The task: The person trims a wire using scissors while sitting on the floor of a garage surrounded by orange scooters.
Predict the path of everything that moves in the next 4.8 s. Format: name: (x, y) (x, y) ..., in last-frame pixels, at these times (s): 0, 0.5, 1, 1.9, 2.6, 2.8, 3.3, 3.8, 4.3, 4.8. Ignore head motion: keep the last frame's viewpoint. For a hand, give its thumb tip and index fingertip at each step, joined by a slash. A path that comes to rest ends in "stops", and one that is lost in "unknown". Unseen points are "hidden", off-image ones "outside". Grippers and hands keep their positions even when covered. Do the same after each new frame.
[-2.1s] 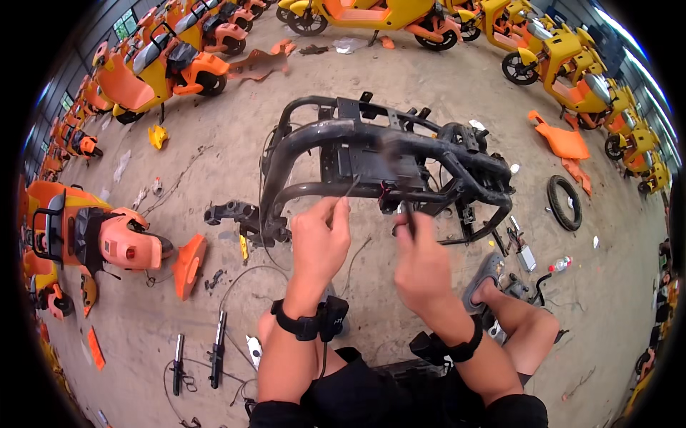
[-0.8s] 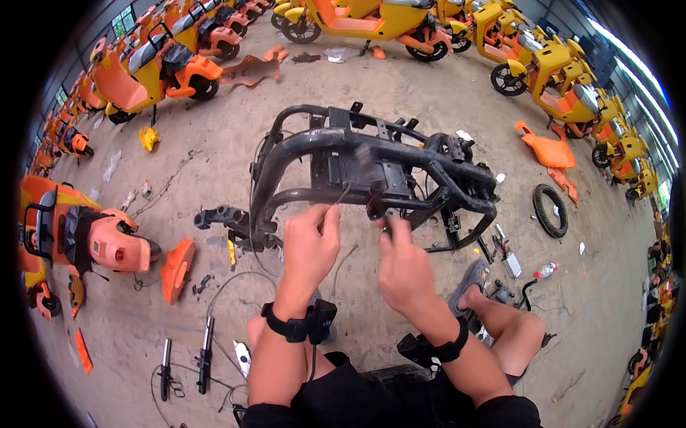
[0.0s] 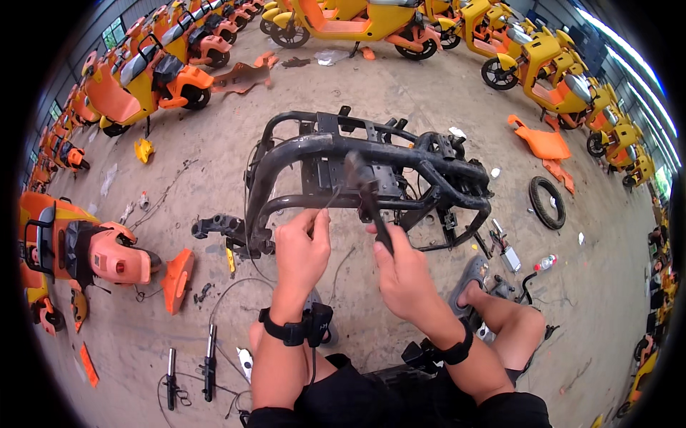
black adjustable wrench: (370, 200) (361, 201) (378, 202) (450, 243) (477, 243) (475, 246) (470, 245) (460, 246) (443, 246) (433, 238)
thin black wire: (325, 208) (327, 208) (325, 207) (371, 246) (435, 283) (435, 285) (434, 281) (433, 278) (420, 277) (417, 272)
left hand: (324, 212)/(323, 217) (325, 212)/(324, 218) (324, 212)/(322, 220) (365, 253)/(368, 251) (425, 287)/(433, 276) (428, 292)/(432, 283) (432, 285)/(429, 286) (432, 284)/(433, 276) (418, 280)/(419, 275) (417, 270)/(411, 281)
right hand: (379, 248)/(375, 231) (379, 247)/(377, 225) (384, 254)/(380, 232) (425, 281)/(418, 271) (452, 278)/(446, 271) (450, 277)/(446, 272) (451, 275)/(438, 274) (446, 273)/(435, 271) (435, 272)/(426, 271) (428, 263)/(419, 266)

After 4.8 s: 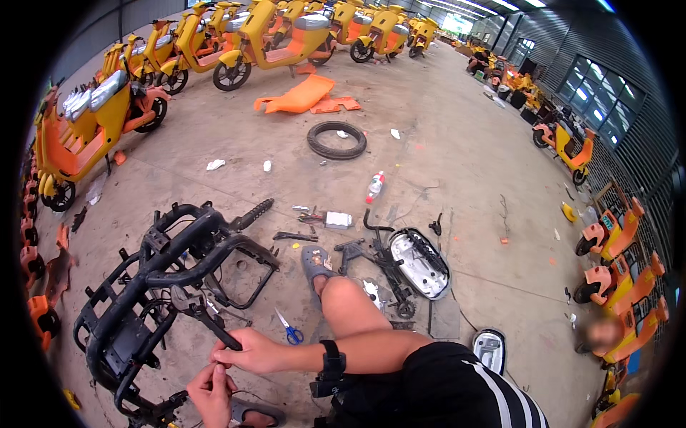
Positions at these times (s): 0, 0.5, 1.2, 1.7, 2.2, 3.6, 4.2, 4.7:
black adjustable wrench: (209, 322) (208, 333) (208, 336) (238, 356) (236, 359) (306, 359) stops
blue-handled scissors: (288, 328) (288, 328) (288, 328) (288, 328) (288, 328) (293, 327) (291, 328) (293, 344)
thin black wire: (218, 365) (222, 370) (234, 370) (199, 379) (200, 373) (204, 378) (205, 375) (215, 357)
left hand: (216, 364)/(227, 370) (222, 371)/(232, 374) (237, 377)/(238, 373) (202, 378)/(198, 370) (205, 375)/(200, 369) (206, 380)/(205, 374) (208, 377)/(207, 371) (214, 364)/(216, 358)
right hand: (214, 355)/(214, 359) (221, 364)/(224, 365) (236, 368)/(223, 349) (256, 365)/(242, 348) (255, 369)/(241, 352) (298, 342)/(302, 337) (300, 338)/(303, 333) (289, 346)/(296, 348)

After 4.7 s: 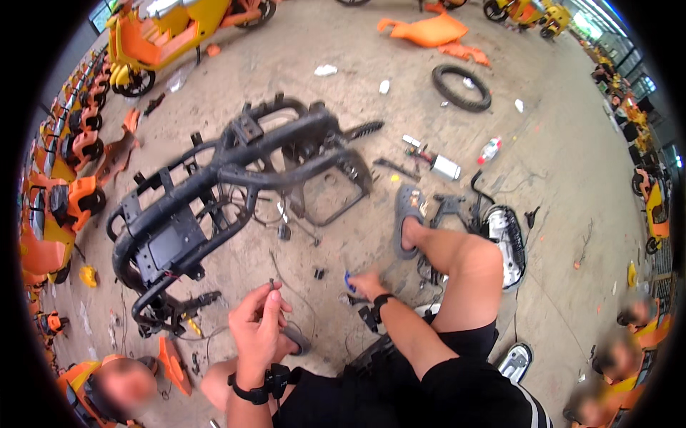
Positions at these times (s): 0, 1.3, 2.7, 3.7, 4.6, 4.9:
blue-handled scissors: (349, 280) (307, 249) (283, 295) (288, 283) (285, 296) (286, 295)
thin black wire: (272, 287) (240, 299) (253, 320) (250, 313) stops
left hand: (269, 296)/(273, 288) (243, 310)/(240, 298) (255, 322)/(258, 319) (250, 319)/(253, 309) (251, 319)/(258, 315) (247, 321)/(252, 313)
right hand: (345, 281)/(351, 285) (309, 326)/(278, 267) (292, 320)/(268, 288) (299, 329)/(277, 277) (291, 332)/(277, 292) (295, 325)/(280, 295)

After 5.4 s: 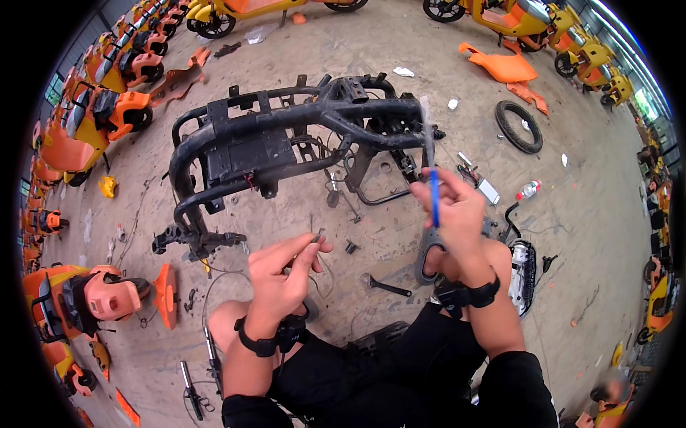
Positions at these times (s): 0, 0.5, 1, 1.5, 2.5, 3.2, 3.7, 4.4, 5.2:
blue-handled scissors: (432, 169) (366, 228) (356, 237) (360, 239) (358, 241) (359, 241) (376, 221) (356, 238) (354, 240)
thin black wire: (317, 238) (319, 232) (319, 237) (320, 233) (318, 227) (319, 225) (307, 228) (320, 236) (319, 239)
left hand: (315, 245)/(322, 235) (316, 240)/(320, 228) (318, 242)/(324, 234) (318, 240)/(323, 230) (317, 234)/(321, 221) (314, 233)/(318, 220) (305, 237)/(314, 227) (321, 238)/(334, 242) (319, 244)/(330, 250)
right hand: (407, 200)/(417, 183) (373, 260)/(373, 210) (366, 260)/(368, 224) (367, 265)/(371, 235) (358, 268)/(363, 243) (358, 266)/(363, 243) (378, 251)/(385, 205) (368, 257)/(369, 223) (376, 252)/(368, 226)

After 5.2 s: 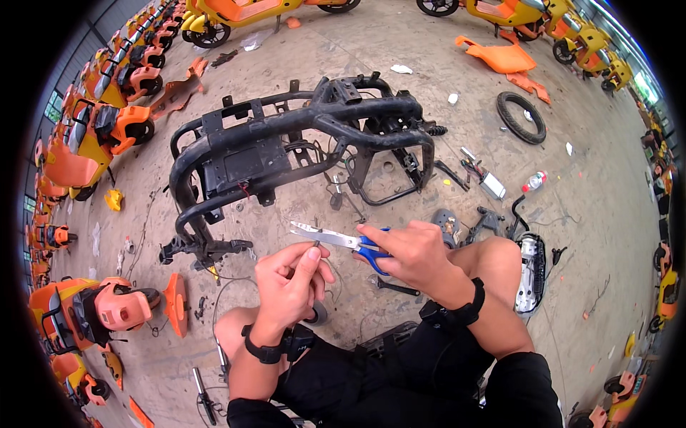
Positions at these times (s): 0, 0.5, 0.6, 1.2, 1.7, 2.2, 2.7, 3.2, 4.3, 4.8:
blue-handled scissors: (353, 243) (456, 178) (417, 212) (362, 248) (359, 248) (355, 249) (427, 185) (391, 216) (377, 218) (384, 216)
thin black wire: (316, 244) (281, 252) (309, 257) (339, 264) (336, 263) (342, 257) (314, 262) (352, 257) stops
left hand: (316, 249)/(328, 254) (275, 259)/(289, 256) (302, 260)/(314, 256) (341, 261)/(352, 257) (340, 259)/(350, 253) (338, 257)/(346, 258) (315, 265)/(327, 268) (349, 264)/(356, 263) (350, 263)/(353, 255) (348, 259)/(350, 249)
right hand: (376, 254)/(366, 229) (432, 207)/(449, 172) (404, 240)/(419, 189) (363, 277)/(368, 219) (361, 277)/(367, 221) (365, 269)/(366, 233) (409, 210)/(416, 196) (375, 251)/(373, 221) (367, 243)/(356, 229) (365, 249)/(361, 227)

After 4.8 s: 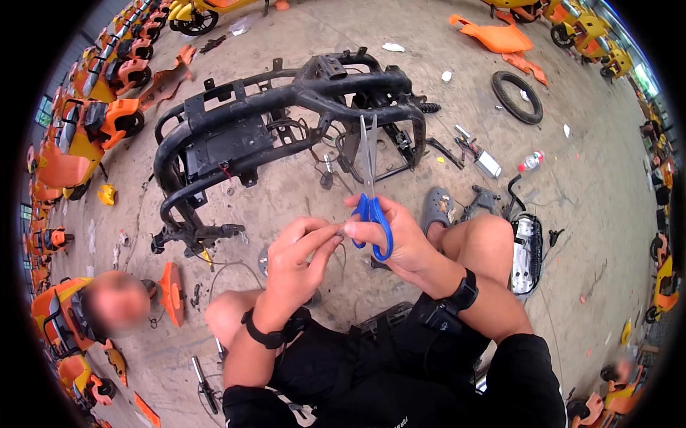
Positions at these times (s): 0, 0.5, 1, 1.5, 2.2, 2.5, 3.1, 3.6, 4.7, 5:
blue-handled scissors: (370, 193) (368, 202) (373, 196) (366, 213) (356, 230) (357, 233) (353, 234) (353, 231) (347, 227) (347, 226)
thin black wire: (340, 232) (334, 233) (341, 233) (334, 235) (318, 236) (316, 233) stops
left hand: (334, 239)/(335, 228) (329, 239)/(332, 232) (339, 243)/(338, 233) (325, 240)/(329, 226) (315, 238)/(313, 229) (312, 235)/(309, 229) (307, 232)/(311, 228) (314, 237)/(316, 232) (315, 235)/(312, 228) (316, 237)/(311, 227)
right hand: (350, 228)/(346, 205) (343, 233)/(346, 201) (353, 230)/(354, 196) (352, 240)/(352, 209) (366, 237)/(357, 204) (369, 242)/(357, 209) (362, 246)/(356, 207) (365, 241)/(360, 203) (352, 249)/(357, 217) (350, 250)/(357, 217)

